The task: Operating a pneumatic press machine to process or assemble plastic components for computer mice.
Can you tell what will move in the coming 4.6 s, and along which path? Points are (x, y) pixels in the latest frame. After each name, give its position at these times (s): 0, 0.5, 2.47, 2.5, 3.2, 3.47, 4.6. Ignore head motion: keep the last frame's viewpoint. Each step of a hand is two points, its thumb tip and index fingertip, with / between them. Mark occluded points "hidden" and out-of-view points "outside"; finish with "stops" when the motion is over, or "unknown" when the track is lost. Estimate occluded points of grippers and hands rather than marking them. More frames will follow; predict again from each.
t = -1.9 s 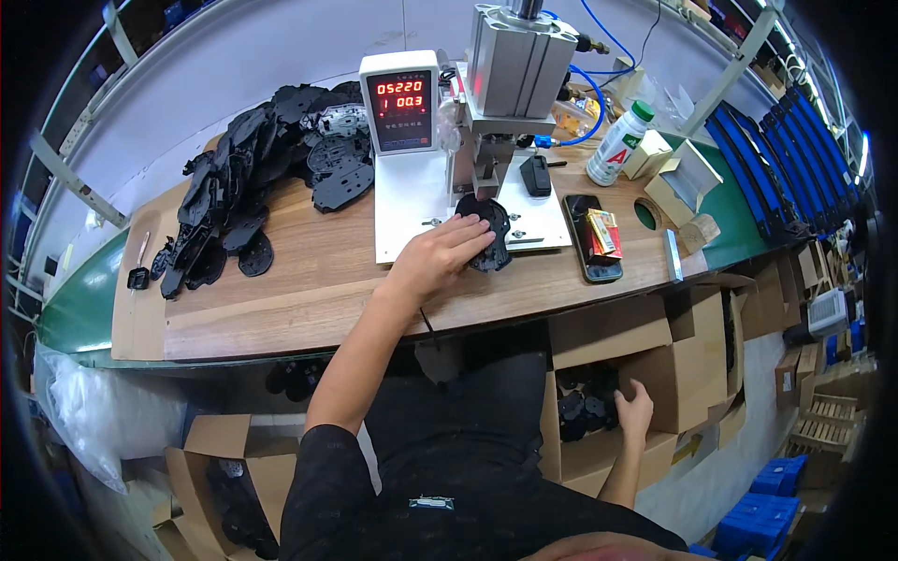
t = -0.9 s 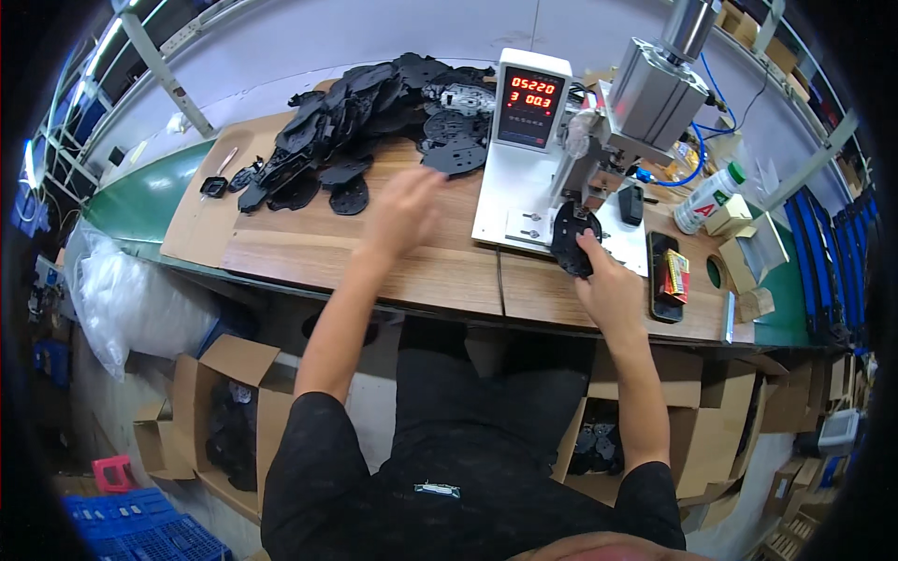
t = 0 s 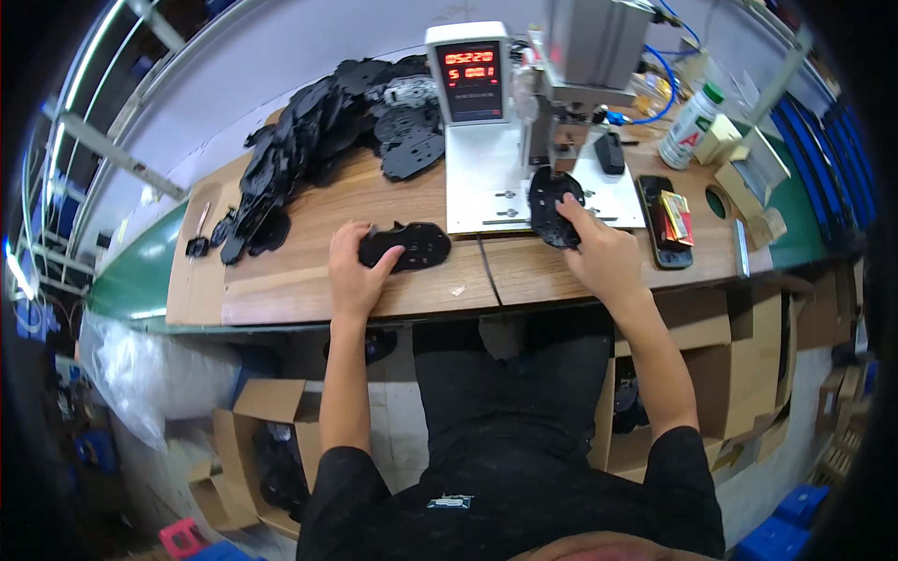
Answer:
black plastic mouse base: (556, 208) (600, 226) hidden hidden hidden hidden hidden
black plastic mouse base: (404, 247) (519, 236) hidden hidden (558, 208) (558, 207) hidden
black plastic mouse base: (361, 242) (377, 237) (378, 225) (380, 225) (450, 296) (457, 285) (573, 208)
left hand: (400, 250)/(373, 235) (509, 270)/(516, 263) (380, 245)/(369, 229) (380, 249)/(373, 232) (429, 321)/(444, 306) (429, 299)/(445, 288) (521, 231)/(558, 214)
right hand: (572, 246)/(565, 207) (604, 252)/(604, 226) unknown

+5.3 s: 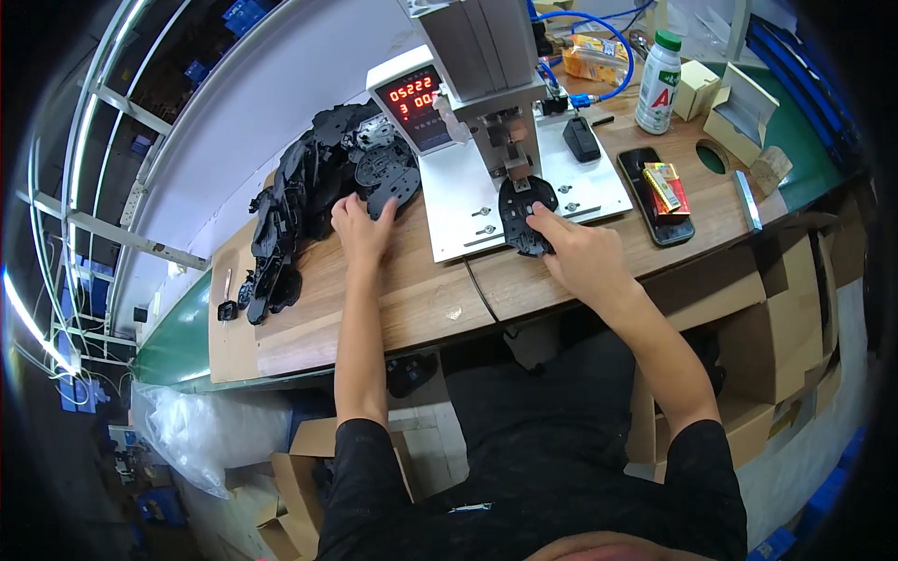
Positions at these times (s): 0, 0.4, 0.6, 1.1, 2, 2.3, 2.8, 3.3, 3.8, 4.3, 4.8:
black plastic mouse base: (528, 215) (533, 216) (530, 214) (532, 212) (684, 364) hidden hidden hidden hidden hidden hidden
black plastic mouse base: (394, 191) (382, 224) (408, 269) (417, 277) (536, 210) (533, 212) (534, 213) (537, 214) (535, 212) stops
black plastic mouse base: hidden hidden hidden hidden hidden hidden hidden (274, 287) (322, 260) (398, 254) (396, 263)
left hand: (392, 201)/(359, 194) (391, 233)/(377, 223) (427, 288)/(425, 273) (415, 301)/(421, 292) (532, 247)/(536, 240) (525, 247)/(537, 240) (412, 248)/(411, 228) (285, 278)/(276, 268) (296, 264)/(298, 254) (400, 259)/(374, 236) (396, 244)/(369, 223)
right hand: (547, 250)/(536, 222) (552, 253)/(541, 223) (553, 253)/(539, 219) (549, 243)/(540, 215) (685, 359)/(694, 338) (583, 269)/(573, 233) (568, 241)/(544, 212) (572, 242)/(547, 211) (568, 244)/(544, 213) (563, 241)/(543, 214) (551, 249)/(535, 220)

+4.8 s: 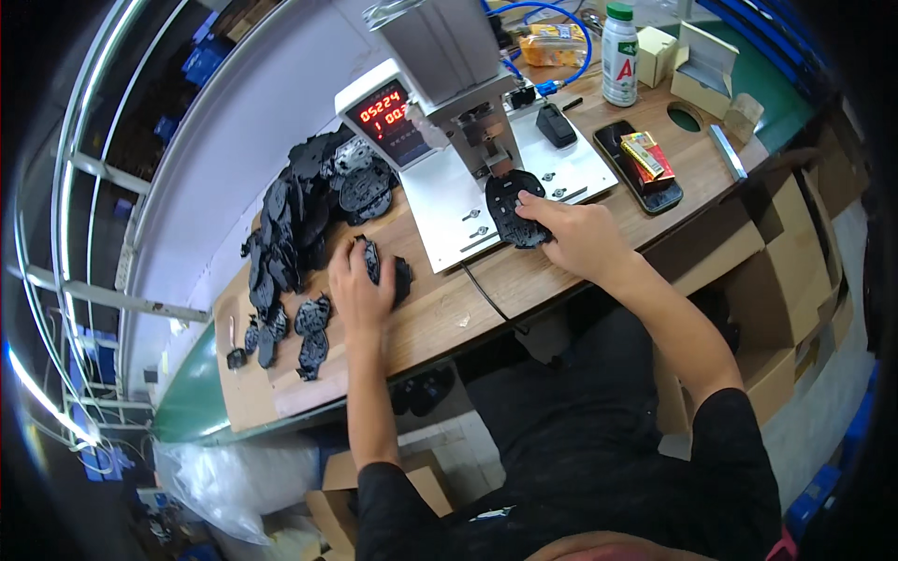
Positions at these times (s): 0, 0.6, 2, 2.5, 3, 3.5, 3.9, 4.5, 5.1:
black plastic mouse base: (518, 209) (680, 293) hidden hidden hidden hidden hidden hidden hidden
black plastic mouse base: (394, 280) (415, 323) (529, 195) (535, 202) (538, 199) (533, 200) (531, 203) (530, 202) (711, 273)
black plastic mouse base: (368, 259) (385, 249) (382, 250) (382, 248) (395, 251) (412, 263) (453, 328) (451, 326) (524, 210)
left hand: (390, 262)/(360, 246) (422, 341)/(416, 307) (384, 258)/(356, 247) (361, 262)/(350, 253) (405, 276)/(393, 256) (430, 297)/(410, 269) (447, 353)/(449, 333) (448, 339)/(451, 322) (511, 233)/(526, 212)
right hand: (545, 237)/(524, 211) (674, 316)/(684, 289) (553, 213)/(525, 195) (563, 219)/(533, 204) (567, 216)/(534, 199) (563, 218)/(533, 200) (557, 221)/(529, 201) (554, 221)/(528, 202) (705, 279)/(711, 276)

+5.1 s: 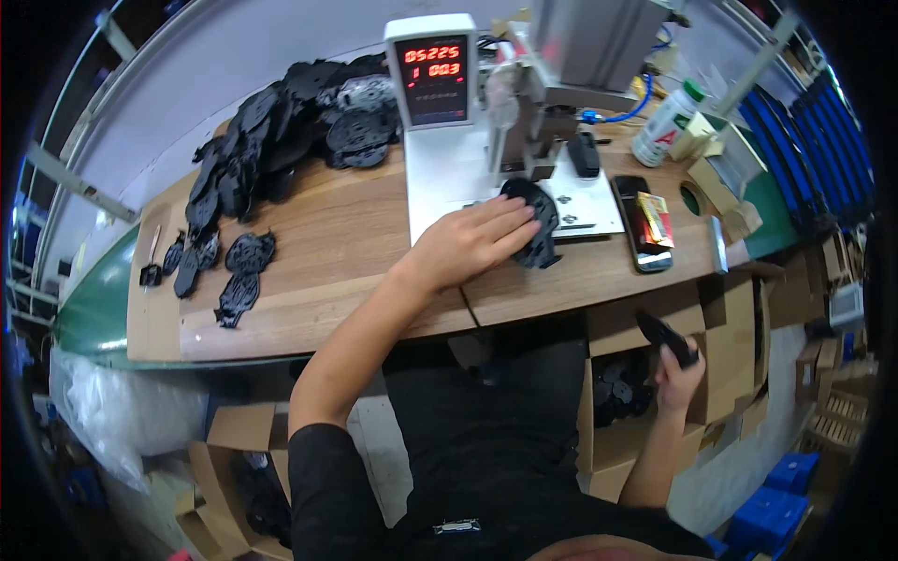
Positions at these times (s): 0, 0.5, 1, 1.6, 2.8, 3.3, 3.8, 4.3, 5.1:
black plastic mouse base: (666, 341) (645, 375) hidden hidden hidden hidden hidden hidden hidden
black plastic mouse base: (530, 223) (528, 220) (527, 216) (537, 212) (569, 258) (666, 383) hidden hidden hidden
black plastic mouse base: (237, 297) (237, 297) (237, 297) (237, 297) (509, 278) (530, 211) (533, 220) stops
black plastic mouse base: (250, 252) (250, 252) (250, 252) (250, 252) (250, 252) (250, 252) (250, 252) (250, 252) (405, 311)
left hand: (506, 240)/(531, 225) (511, 238)/(534, 216) (508, 235)/(526, 213) (244, 296)/(215, 268) (460, 296)/(489, 277) (495, 232)/(525, 216) (498, 239)/(525, 223) (433, 224)/(429, 192) (394, 348)/(402, 318)
right hand: (660, 345)/(665, 343) (650, 374)/(656, 365) (550, 259)/(541, 215) (560, 244)/(544, 208) (583, 279)/(575, 251) (661, 389)/(666, 380) (573, 284)/(574, 241) (555, 251)/(539, 213) (551, 255)/(536, 220)

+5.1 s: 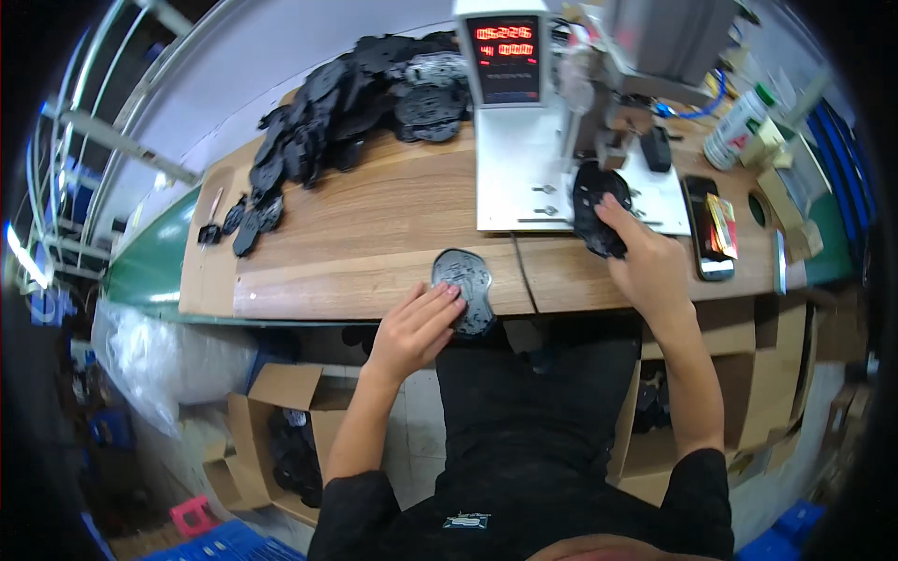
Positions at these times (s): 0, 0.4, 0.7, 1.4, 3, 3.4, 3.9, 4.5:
black plastic mouse base: (600, 209) (590, 209) (617, 221) (689, 384) hidden hidden hidden hidden
black plastic mouse base: (463, 290) (468, 289) (545, 274) (604, 208) (598, 203) (595, 209) (691, 290) (691, 377)
black plastic mouse base: (428, 108) (428, 108) (428, 108) (428, 108) (404, 213) (387, 224) (596, 232) (600, 209)
black plastic mouse base: hidden hidden hidden hidden (418, 240) (417, 222) stops
left hand: (448, 325)/(460, 296) (442, 314)/(457, 288) (494, 286)/(527, 266) (565, 230)/(592, 211) (420, 265)/(413, 212) (366, 247)/(363, 217) (560, 246)/(572, 236) (578, 229)/(590, 222)
right hand: (615, 250)/(604, 211) (608, 249)/(597, 210) (630, 253)/(629, 220) (689, 393)/(703, 382) (603, 243)/(599, 208) (601, 247)/(597, 211) (683, 299)/(685, 285) (683, 381)/(693, 365)

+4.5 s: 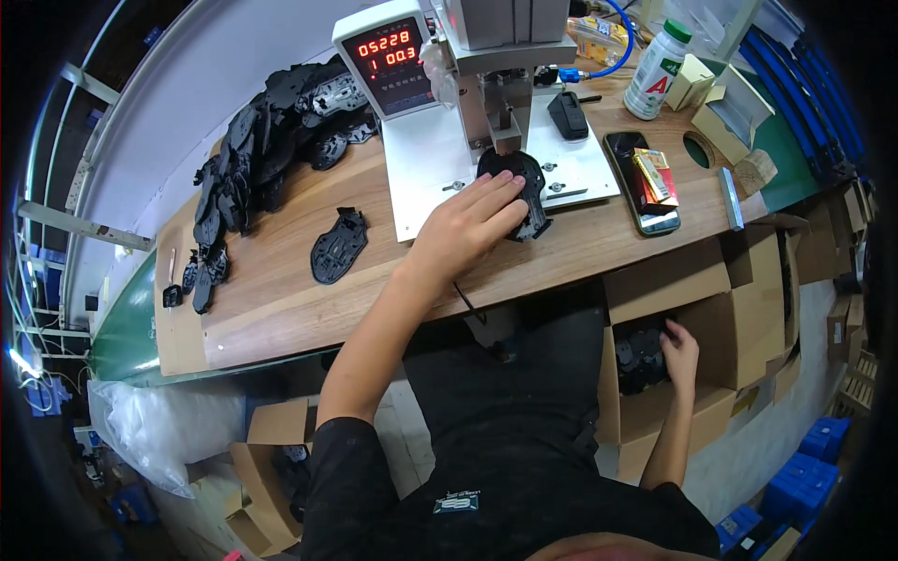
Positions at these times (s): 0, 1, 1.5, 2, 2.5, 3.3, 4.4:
black plastic mouse base: (514, 194) (509, 197) (521, 194) (527, 190) (666, 372) hidden hidden
black plastic mouse base: (338, 245) (350, 235) (376, 323) (409, 286) (514, 188) (519, 200) (513, 196)
left hand: (504, 217)/(513, 207) (370, 247)/(352, 211) (381, 336)/(381, 305) (383, 300)/(398, 290) (468, 210)/(497, 202) (497, 226)/(516, 207) (214, 286)/(205, 301)
right hand: (661, 339)/(669, 322) (543, 226)/(525, 194) (539, 220)/(532, 200) (537, 215)/(532, 189) (655, 368)/(657, 358) (541, 228)/(523, 190) (561, 219)/(533, 184)

